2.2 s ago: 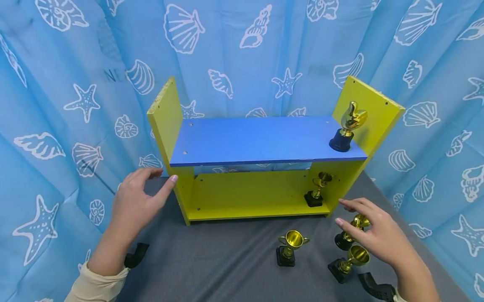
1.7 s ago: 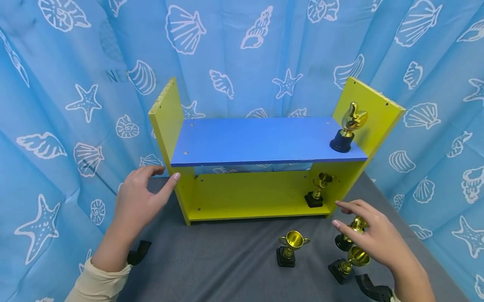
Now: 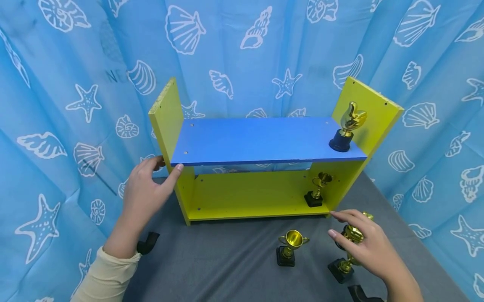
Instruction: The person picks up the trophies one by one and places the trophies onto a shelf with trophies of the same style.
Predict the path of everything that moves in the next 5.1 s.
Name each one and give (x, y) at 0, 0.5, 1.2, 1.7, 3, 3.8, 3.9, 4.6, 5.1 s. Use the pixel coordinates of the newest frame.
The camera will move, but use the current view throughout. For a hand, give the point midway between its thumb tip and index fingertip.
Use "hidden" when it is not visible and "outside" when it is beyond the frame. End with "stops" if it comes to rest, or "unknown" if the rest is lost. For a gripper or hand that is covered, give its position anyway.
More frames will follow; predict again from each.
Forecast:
left hand: (179, 164) (180, 162) (179, 158) (182, 157) (185, 156) (184, 154) (184, 153) (184, 156) (182, 158)
right hand: (334, 224) (331, 225) (322, 226) (315, 229) (303, 237) (298, 239) stops

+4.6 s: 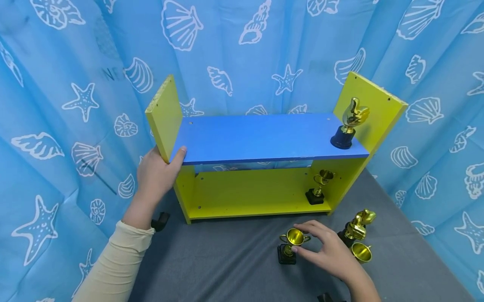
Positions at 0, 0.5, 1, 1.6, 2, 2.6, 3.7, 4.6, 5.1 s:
gold two-handled cup trophy with black base: (291, 245) (291, 245) (291, 245) (291, 245) (291, 244) (289, 243) (288, 232) (288, 226) (288, 224)
right hand: (297, 237) (296, 237) (295, 238) (295, 238) (294, 237) (293, 234) (292, 226) (292, 220) (291, 217)

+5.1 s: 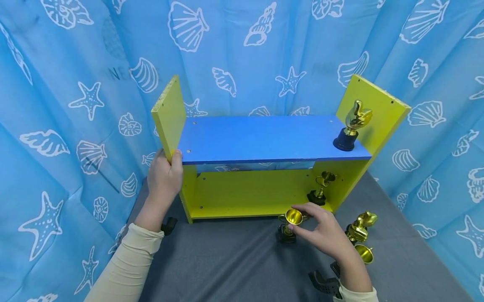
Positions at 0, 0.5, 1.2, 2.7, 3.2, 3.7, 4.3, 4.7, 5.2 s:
gold two-handled cup trophy with black base: (290, 225) (288, 221) (284, 218) (284, 214) (284, 212) (283, 210) (282, 208) stops
right hand: (294, 217) (291, 214) (287, 209) (289, 204) (289, 202) (289, 200) stops

